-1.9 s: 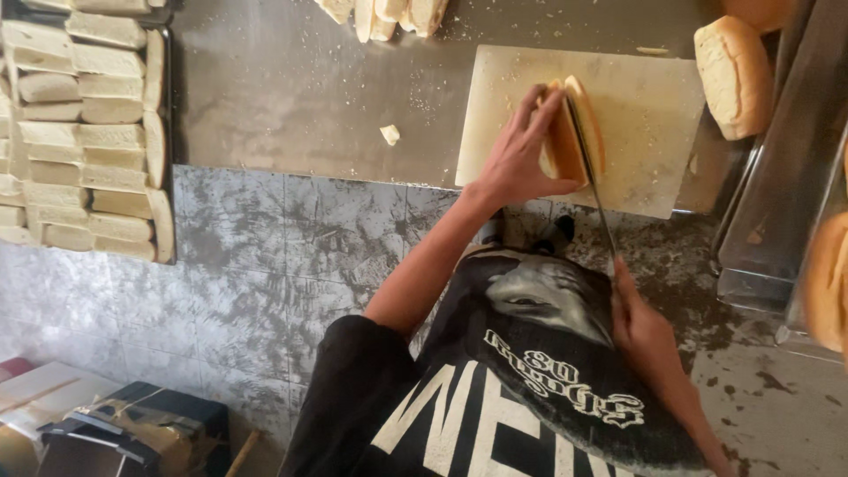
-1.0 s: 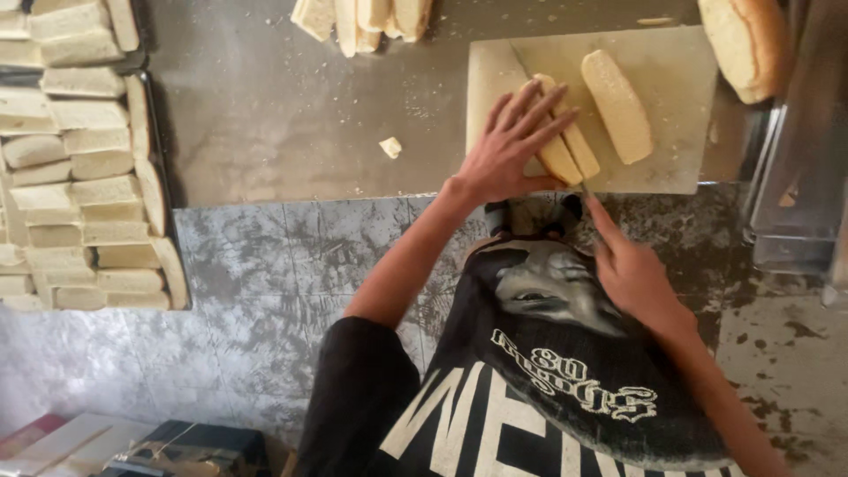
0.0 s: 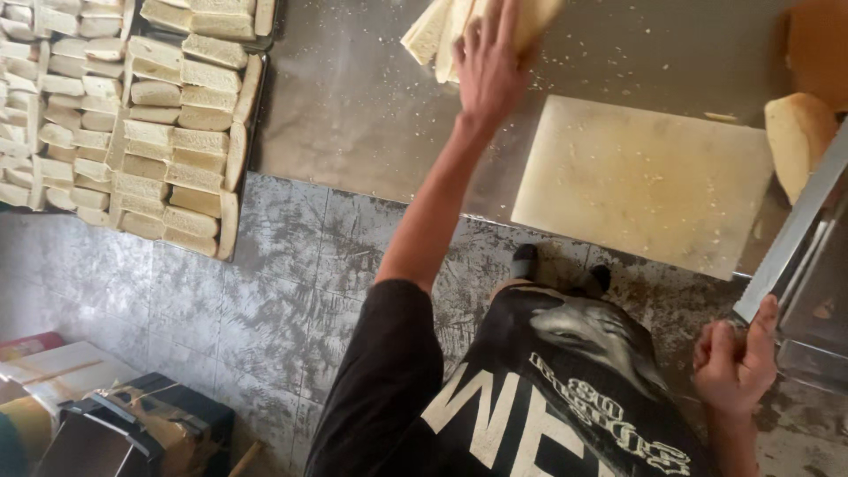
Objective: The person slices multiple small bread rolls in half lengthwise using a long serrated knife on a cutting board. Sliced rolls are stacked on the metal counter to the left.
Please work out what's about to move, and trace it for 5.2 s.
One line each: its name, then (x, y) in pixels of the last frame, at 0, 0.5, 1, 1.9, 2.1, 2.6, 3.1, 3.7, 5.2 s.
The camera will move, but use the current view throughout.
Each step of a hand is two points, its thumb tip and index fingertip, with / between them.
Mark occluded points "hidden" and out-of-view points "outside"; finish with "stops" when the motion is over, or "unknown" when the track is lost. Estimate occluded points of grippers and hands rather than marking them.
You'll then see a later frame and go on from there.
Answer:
long serrated knife: (799, 225) outside (818, 214) (678, 195) (670, 184) (668, 172) (652, 220) (644, 205) outside
bread roll: (799, 143) (799, 143) (710, 175) (673, 169) (672, 171) (678, 166) (654, 172) (648, 176) hidden
left hand: (538, 51)/outside (773, 112)/(725, 79) (703, 159)/(695, 123) (667, 211)/(655, 124) (666, 211)/(652, 124) (670, 221)/(663, 121) (643, 229)/(622, 133) (642, 232)/(663, 151) (670, 67)/(647, 33)
right hand: (721, 323)/(768, 289) (765, 336)/(822, 306) (747, 335)/(787, 298) (684, 304)/(697, 254) (673, 279)/(687, 232) (673, 279)/(688, 234) (673, 341)/(688, 294) (661, 295)/(665, 250) (766, 327)/(822, 292)

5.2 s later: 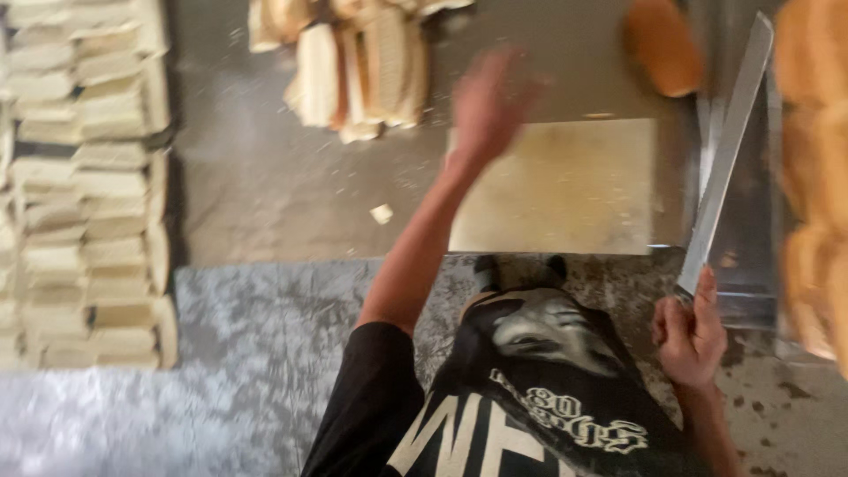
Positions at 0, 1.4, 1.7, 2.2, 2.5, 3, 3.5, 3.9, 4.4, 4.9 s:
long serrated knife: (725, 162) (602, 191) (583, 219) (571, 178) (559, 147) (569, 183) (561, 215) (543, 180) (558, 217) (556, 231)
bread roll: (662, 46) (546, 178) (554, 173) (556, 162) (559, 160) (561, 169) (537, 178) stops
left hand: (536, 90)/(513, 60) (550, 199)/(521, 188) (564, 218)/(534, 127) (571, 212)/(536, 123) (572, 212)/(537, 123) (569, 218)/(548, 125) (547, 234)/(508, 148) (552, 231)/(511, 145) (549, 232)/(535, 146) (520, 226)/(534, 156)
right hand: (674, 305)/(707, 267) (627, 314)/(639, 264) (616, 338)/(621, 293) (597, 280)/(598, 233) (587, 250)/(591, 204) (594, 284)/(597, 237) (605, 332)/(607, 285) (580, 282)/(580, 229) (590, 307)/(585, 259) (615, 335)/(612, 298)

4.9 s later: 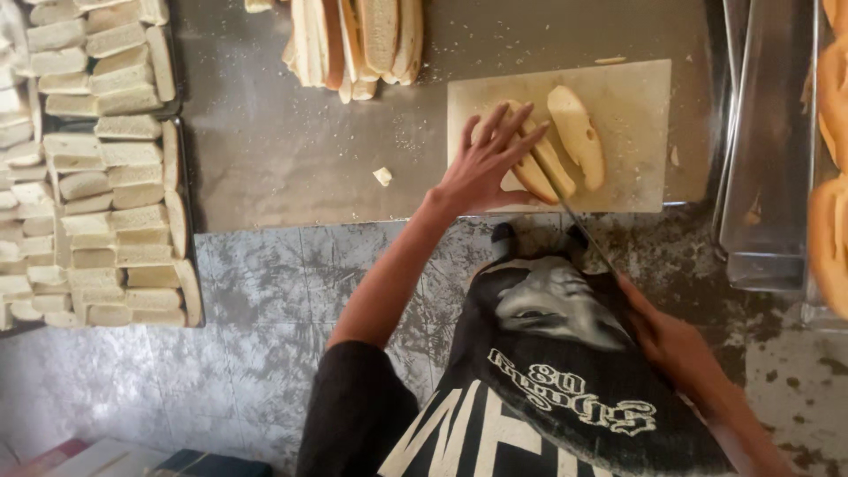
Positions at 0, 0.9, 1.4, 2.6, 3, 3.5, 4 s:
long serrated knife: (570, 212) (719, 160) (831, 172) outside (724, 185) (640, 164) (653, 199)
bread roll: (541, 156) (313, 27) (378, 24) (378, 24) (378, 24) (378, 24) hidden
bread roll: hidden hidden hidden outside (520, 158) (514, 157) (522, 154)
bread roll: hidden hidden hidden outside (562, 149) (553, 127) (559, 126)
bread roll: hidden hidden hidden outside (610, 141) stops
bread roll: hidden hidden hidden outside (654, 124) (658, 120) (780, 54)
left hand: (530, 207)/(543, 132) (368, 43)/(313, 2) (516, 118)/(504, 73) (794, 26)/outside (581, 234)/(587, 178) (623, 189)/(596, 112) (617, 198)/(588, 114)
right hand: (634, 319)/(630, 280) (685, 253)/(721, 207) (761, 277)/(797, 245) outside (699, 256)/(696, 235) (656, 269)/(665, 214) (677, 329)/(688, 284)

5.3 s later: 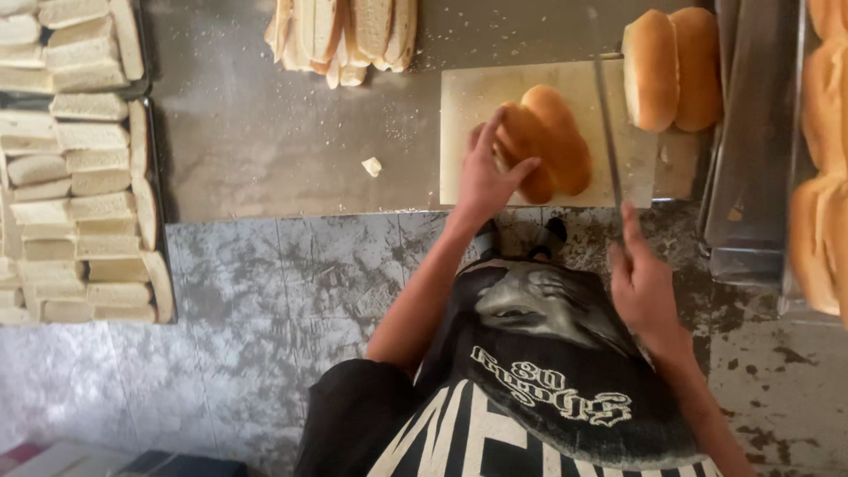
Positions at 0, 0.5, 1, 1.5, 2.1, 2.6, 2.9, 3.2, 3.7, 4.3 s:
long serrated knife: (610, 136) (556, 145) (595, 172) (577, 174) (543, 123) (566, 165) (553, 152) (575, 196) (534, 156) (565, 222)
bread roll: (525, 155) (532, 137) (538, 133) (522, 135) (529, 134) (528, 139) (537, 138) (512, 149) (516, 141) (516, 159)
bread roll: (559, 139) (573, 128) (597, 116) (609, 85) stops
left hand: (533, 164)/(500, 108) (549, 156)/(514, 100) (552, 161)/(540, 121) (543, 181)/(511, 97) (558, 181)/(518, 100) (563, 189)/(521, 102) (559, 192)/(528, 87) (536, 198)/(488, 107) (540, 196)/(497, 104) (502, 172)/(539, 127)
right hand: (614, 248)/(630, 201) (584, 245)/(585, 191) (622, 273)/(629, 227) (609, 292)/(616, 245) (576, 231)/(576, 183) (587, 263)/(590, 213) (580, 247)/(584, 201) (611, 308)/(614, 262) (576, 261)/(570, 209) (626, 321)/(624, 282)

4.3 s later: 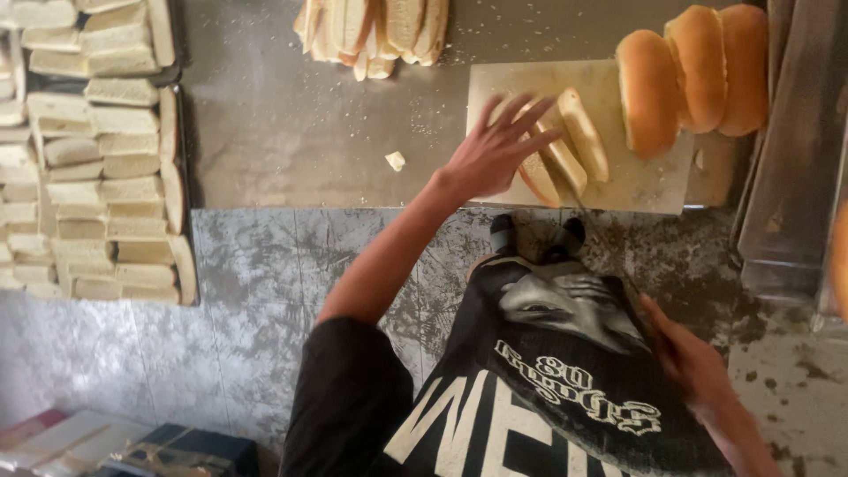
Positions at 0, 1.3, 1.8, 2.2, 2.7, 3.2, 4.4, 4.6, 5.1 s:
long serrated knife: (590, 225) (657, 152) (591, 103) (609, 141) (594, 123) (582, 162) (743, 172) (826, 207) outside
bread roll: (554, 159) outside outside outside outside outside outside hidden hidden
bread roll: (648, 93) (595, 131) (596, 123) (604, 122) (602, 125) (575, 125) (666, 129) outside hidden
left hand: (528, 172)/(571, 128) (595, 122)/(553, 87) (597, 173)/(575, 74) (603, 173)/(578, 79) (603, 186)/(583, 80) (581, 189)/(543, 90) (607, 149)/(648, 101) (538, 26)/outside (665, 31)/(611, 12)
right hand: (648, 329)/(647, 289) (667, 291)/(685, 244) (610, 215)/(620, 161) (620, 242)/(630, 190) (613, 238)/(621, 191) (614, 280)/(620, 231) (695, 297)/(725, 268) (741, 295)/(799, 260) (752, 278)/(810, 236)

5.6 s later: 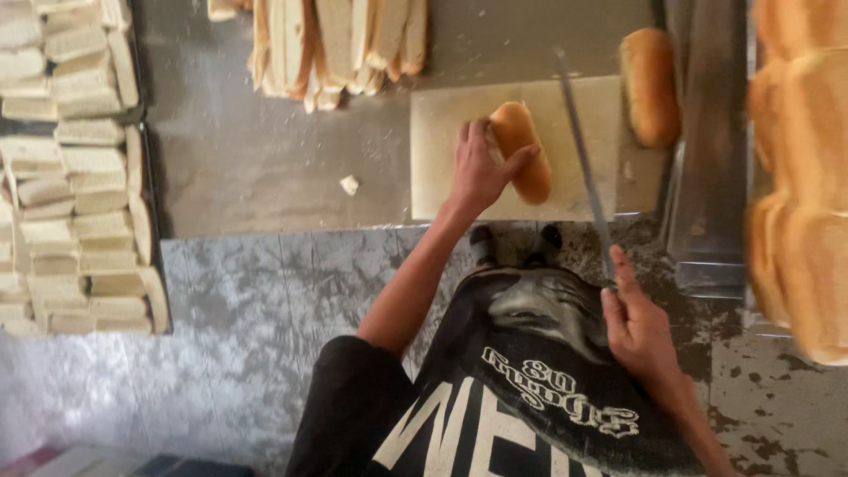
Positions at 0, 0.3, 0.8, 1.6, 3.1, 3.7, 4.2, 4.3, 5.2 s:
long serrated knife: (586, 166) (549, 184) (545, 179) (528, 185) (726, 181) (822, 123) (562, 171) (557, 181) (525, 130)
bread roll: (521, 151) (514, 146) (522, 146) (505, 156) (329, 3) outside hidden hidden hidden
bread roll: (651, 87) (651, 87) (651, 87) (651, 87) (651, 87) (642, 94) (512, 152) (510, 148) (511, 143)
left hand: (534, 151)/(489, 113) (539, 192)/(504, 101) (542, 192)/(504, 104) (514, 203)/(482, 128) (349, 20)/outside (657, 62)/(603, 37) (524, 155)/(479, 110) (530, 177)/(491, 96) (542, 187)/(499, 97)
right hand: (608, 295)/(621, 247) (578, 293)/(580, 244) (565, 269)/(570, 218) (576, 304)/(576, 261) (675, 287)/(716, 242) (707, 288)/(759, 247) (596, 295)/(603, 243) (590, 303)/(596, 253) (556, 234)/(559, 187)

